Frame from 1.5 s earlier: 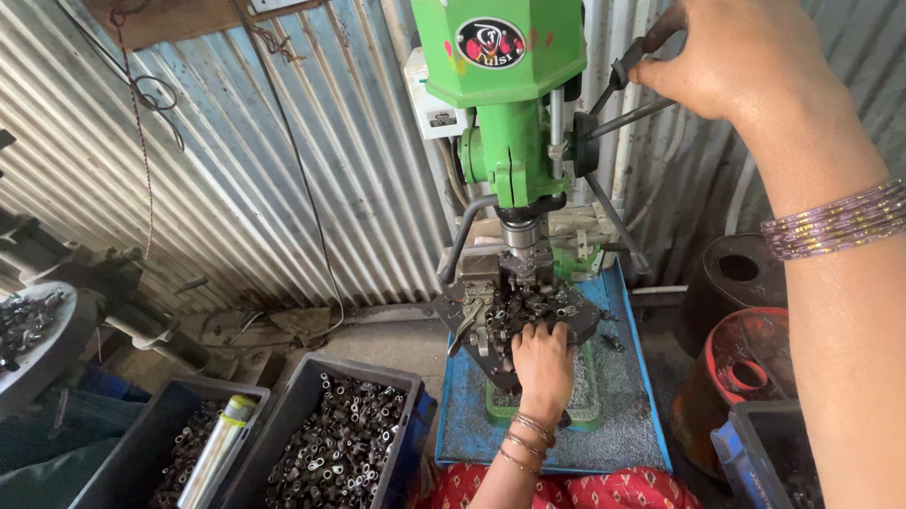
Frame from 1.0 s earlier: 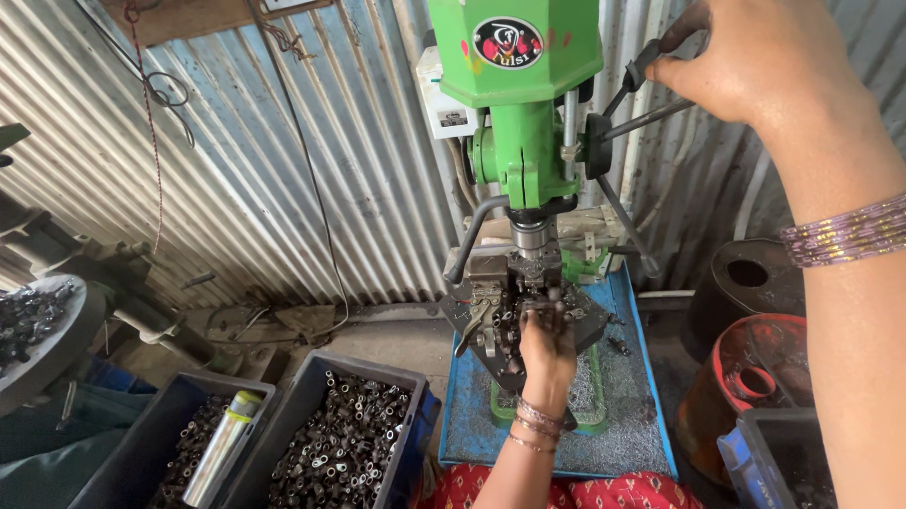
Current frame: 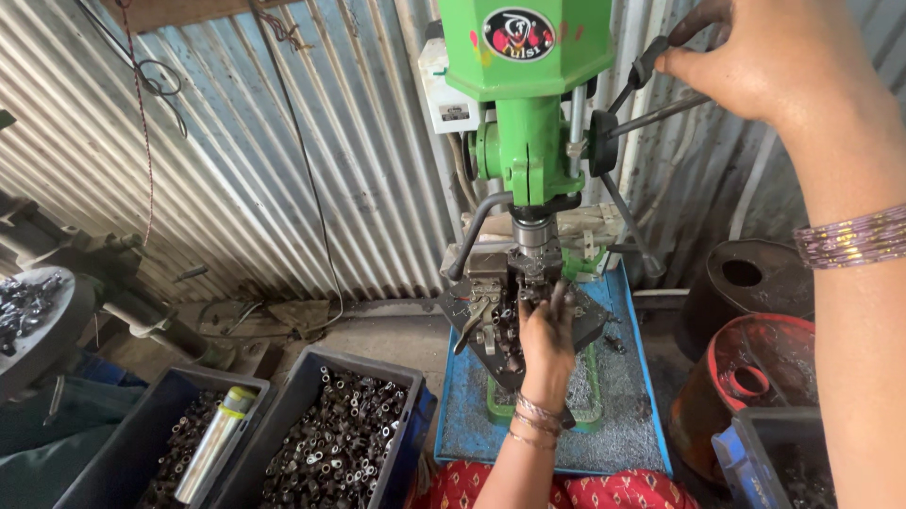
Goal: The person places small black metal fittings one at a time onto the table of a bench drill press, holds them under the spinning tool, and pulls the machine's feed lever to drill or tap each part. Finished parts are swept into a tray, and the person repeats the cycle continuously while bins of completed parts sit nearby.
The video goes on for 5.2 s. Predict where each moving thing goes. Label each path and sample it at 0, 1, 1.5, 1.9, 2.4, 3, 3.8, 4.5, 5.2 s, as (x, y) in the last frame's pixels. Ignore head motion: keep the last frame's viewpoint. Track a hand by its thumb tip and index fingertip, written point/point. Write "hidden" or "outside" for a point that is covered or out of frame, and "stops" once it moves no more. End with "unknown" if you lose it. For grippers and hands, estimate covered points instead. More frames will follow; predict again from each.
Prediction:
drill press feed lever: (655, 116) (656, 114) (647, 140) (642, 209) stops
hinged metal clamp bar: (473, 318) (474, 310) (518, 309) (521, 309) stops
left hand: (544, 299)/(524, 279) (496, 300)/(488, 280) (482, 255)/(465, 232) (487, 257)/(481, 253) (487, 256)/(478, 269) (488, 256)/(480, 267) stops
right hand: (668, 66)/(702, 40) (664, 64)/(695, 32) (670, 127)/(706, 93) (641, 261)/(674, 239) (639, 243)/(660, 226) (646, 236)/(663, 225) stops

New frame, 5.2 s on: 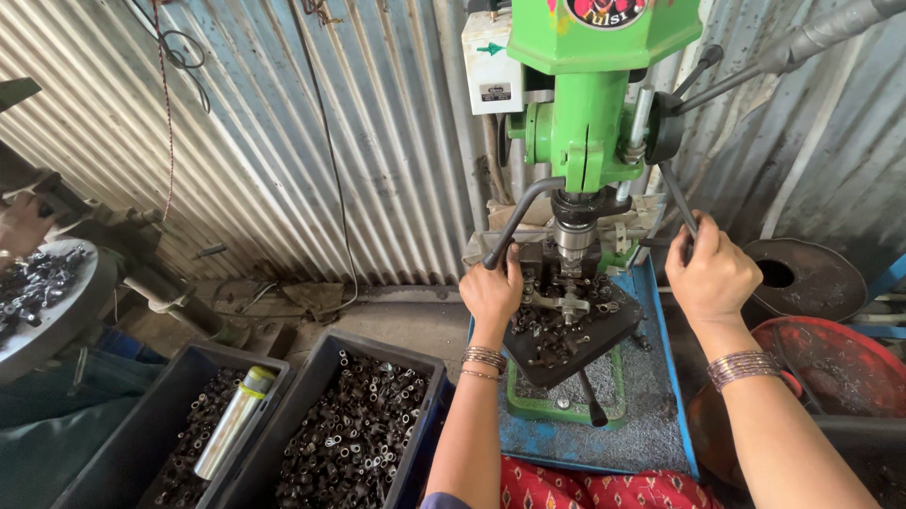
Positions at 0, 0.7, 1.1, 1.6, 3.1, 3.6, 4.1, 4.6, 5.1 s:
drill press feed lever: (679, 199) (683, 201) (682, 201) (678, 201) (705, 103) stops
hinged metal clamp bar: (551, 303) (554, 304) (554, 304) (552, 305) (499, 307) stops
left hand: (514, 247)/(508, 252) (517, 248)/(506, 257) (516, 248)/(507, 259) (515, 248)/(504, 264) (529, 275)/(547, 259) (531, 285)/(550, 267) (685, 347)/(711, 335) (611, 318)/(606, 303) (602, 322)/(609, 301)
right hand: (687, 228)/(701, 215) (691, 227)/(703, 220) (689, 225)/(702, 218) (683, 225)/(698, 214) (721, 62)/(779, 21) (725, 55)/(785, 25) (730, 51)/(789, 22) (738, 50)/(793, 25) (737, 50)/(791, 24)

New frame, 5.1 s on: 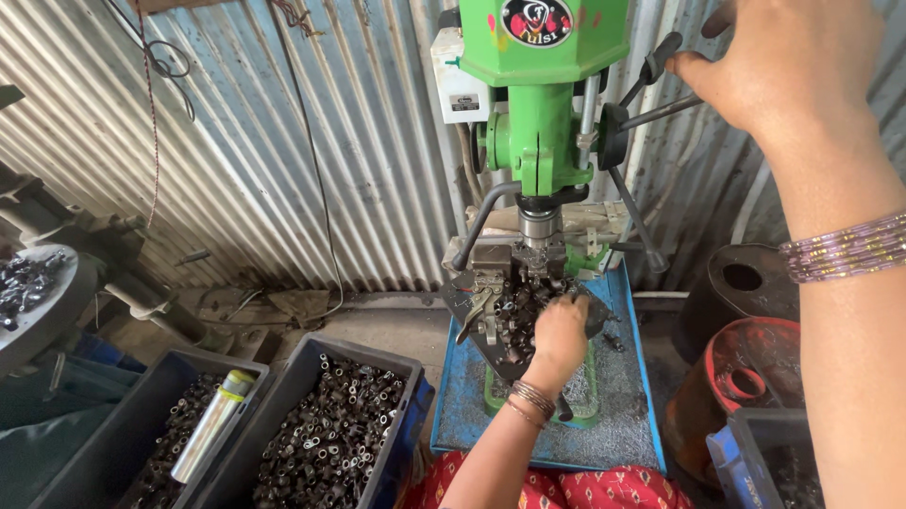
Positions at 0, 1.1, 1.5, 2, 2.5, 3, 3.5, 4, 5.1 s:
drill press feed lever: (660, 112) (662, 112) (660, 113) (661, 112) (666, 112) (670, 112) (673, 176) (645, 206) (642, 207)
hinged metal clamp bar: (476, 308) (476, 308) (476, 308) (476, 308) (476, 308) (517, 303) stops
small black metal fitting: (573, 297) (527, 294) (528, 289) (535, 289) (539, 283) hidden hidden hidden hidden
left hand: (576, 323)/(583, 303) (518, 282)/(518, 274) (518, 276)/(510, 263) (551, 297)/(520, 278) (559, 307)/(539, 278) (462, 262)/(453, 237) (487, 254)/(487, 245) stops
right hand: (685, 66)/(731, 43) (688, 64)/(731, 47) (681, 61)/(726, 46) (683, 63)/(727, 44) (687, 60)/(725, 42) (693, 73)/(728, 50) (671, 194)/(706, 178) (646, 245)/(671, 230) (651, 238)/(664, 225)

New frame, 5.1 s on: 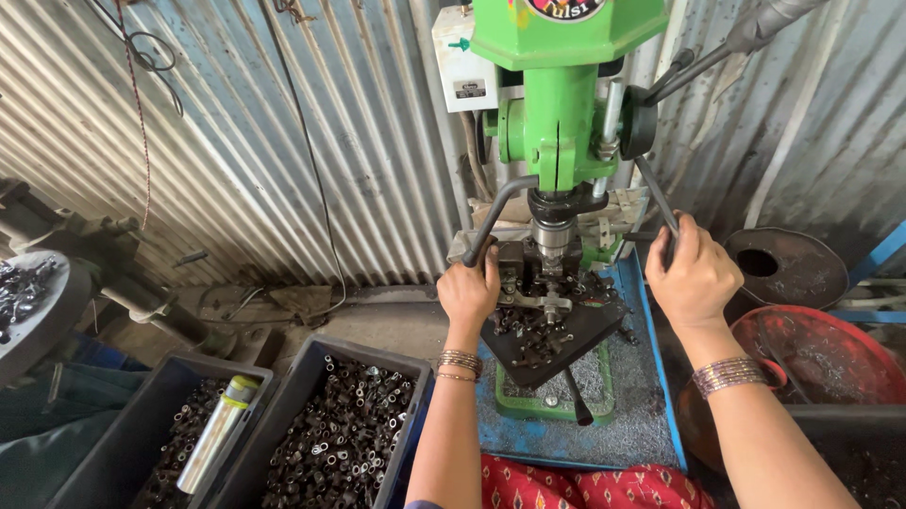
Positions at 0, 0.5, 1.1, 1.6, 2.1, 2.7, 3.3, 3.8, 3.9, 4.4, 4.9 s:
drill press feed lever: (658, 195) (658, 197) (658, 195) (660, 196) (661, 194) (663, 194) (660, 195) (660, 193) (659, 190) (671, 199) (695, 96)
hinged metal clamp bar: (532, 301) (532, 303) (533, 302) (533, 302) (535, 301) (537, 303) (535, 302) (537, 303) (537, 302) (534, 299) (486, 298)
left hand: (493, 248)/(491, 239) (493, 249)/(491, 238) (493, 249)/(491, 236) (495, 250)/(492, 237) (496, 249)/(493, 241) (498, 249)/(494, 244) (495, 249)/(490, 252) (497, 250)/(490, 254) (496, 250)/(488, 258) (494, 248)/(471, 252) (532, 307)/(505, 284)
right hand: (668, 227)/(682, 214) (668, 227)/(682, 214) (670, 228)/(683, 219) (670, 228)/(685, 220) (672, 226)/(687, 217) (673, 226)/(687, 217) (671, 226)/(685, 216) (665, 225)/(682, 213) (658, 221)/(679, 205) (674, 238)/(705, 233) (725, 37)/(775, 26)

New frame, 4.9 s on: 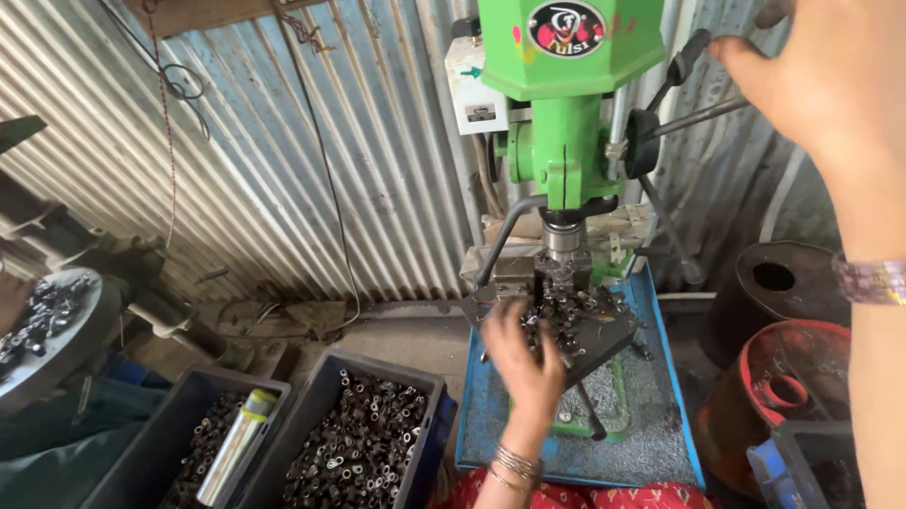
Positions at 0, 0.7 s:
left hand: (544, 321)/(517, 299) (657, 342)/(638, 325)

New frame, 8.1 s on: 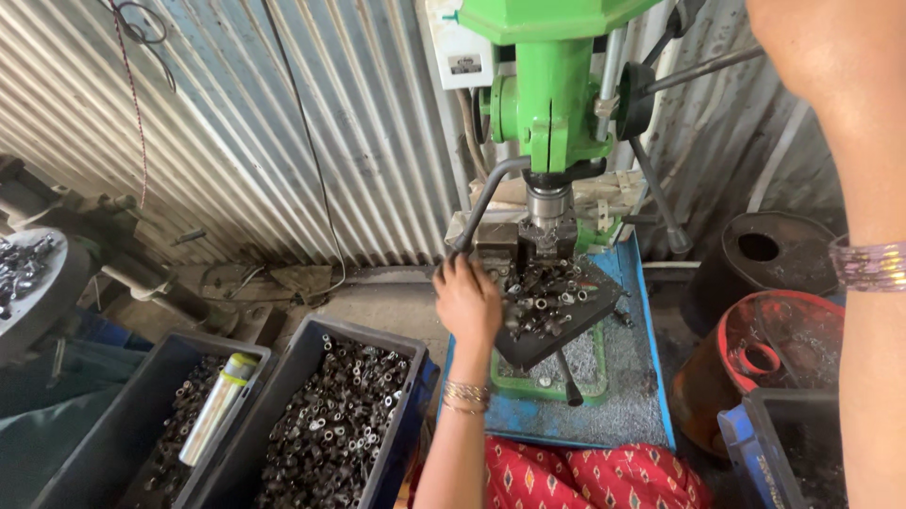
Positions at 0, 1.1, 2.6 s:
hinged metal clamp bar: (484, 287) (532, 284) (534, 283)
left hand: (476, 263)/(458, 245) (498, 233)/(491, 219) (500, 233)/(493, 223)

